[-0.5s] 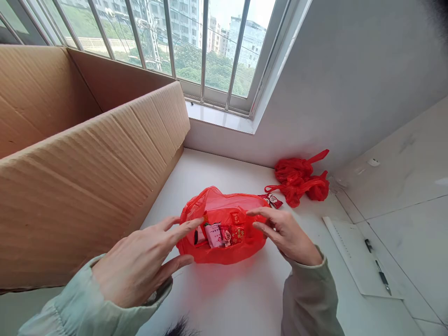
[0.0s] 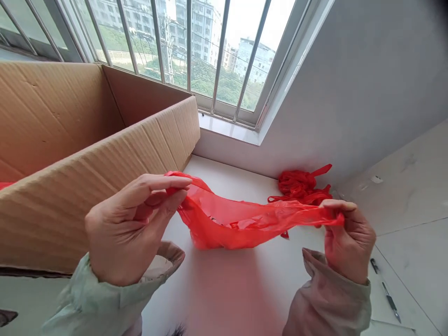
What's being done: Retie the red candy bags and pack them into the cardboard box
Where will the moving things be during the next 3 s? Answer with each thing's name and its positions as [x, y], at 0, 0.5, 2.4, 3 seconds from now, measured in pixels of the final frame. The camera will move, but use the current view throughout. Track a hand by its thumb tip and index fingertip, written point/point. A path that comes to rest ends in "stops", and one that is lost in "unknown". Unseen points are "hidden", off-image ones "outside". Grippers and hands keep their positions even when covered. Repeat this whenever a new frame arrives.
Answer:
red plastic candy bag: [231, 224] [245, 244] [245, 247] [250, 253]
left hand: [188, 189]/[189, 186] [180, 203]/[176, 173] [263, 235]/[253, 234] [238, 218]/[242, 235]
right hand: [317, 209]/[315, 208] [312, 208]/[310, 204] [266, 266]/[266, 272] [255, 222]/[242, 220]

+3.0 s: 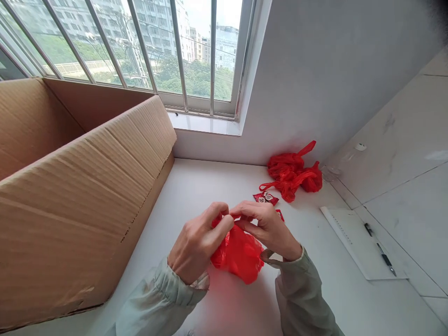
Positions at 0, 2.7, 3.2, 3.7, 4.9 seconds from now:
red plastic candy bag: [238, 252] [70, 232] outside hidden hidden
red plastic candy bag: [286, 188] hidden hidden [286, 190] [220, 218]
right hand: [237, 220]/[223, 221] [46, 204]/[30, 213] [182, 155]/[171, 157] [286, 181]/[290, 182] [232, 215]/[232, 216]

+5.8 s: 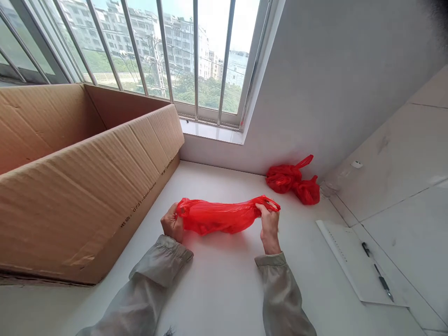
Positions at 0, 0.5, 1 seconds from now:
red plastic candy bag: [221, 217] [217, 221] [192, 229]
left hand: [188, 206]/[190, 208] [178, 211]/[184, 202] [239, 231]/[247, 239]
right hand: [256, 204]/[258, 202] [283, 208]/[293, 202] [262, 218]/[260, 213]

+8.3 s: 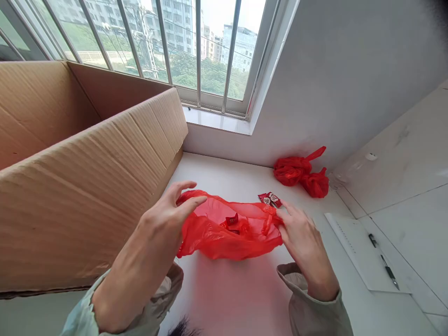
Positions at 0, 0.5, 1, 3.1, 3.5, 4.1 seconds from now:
red plastic candy bag: [227, 231] [225, 223] [223, 237] [227, 244] [243, 260] [245, 247]
left hand: [178, 218]/[208, 206] [202, 205]/[204, 182] [186, 223]/[197, 232] unknown
right hand: [282, 222]/[272, 215] [268, 234]/[261, 215] [279, 275]/[242, 221] [337, 221]/[343, 192] [297, 259]/[288, 233] [292, 206]/[296, 216]

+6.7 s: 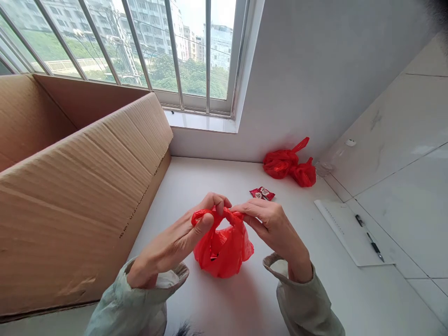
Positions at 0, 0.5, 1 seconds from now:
red plastic candy bag: [223, 248] [224, 214] [218, 219]
left hand: [214, 209]/[219, 225] [191, 211]/[167, 225] [200, 225]/[205, 211]
right hand: [239, 213]/[230, 220] [271, 194]/[267, 201] [273, 197]/[263, 184]

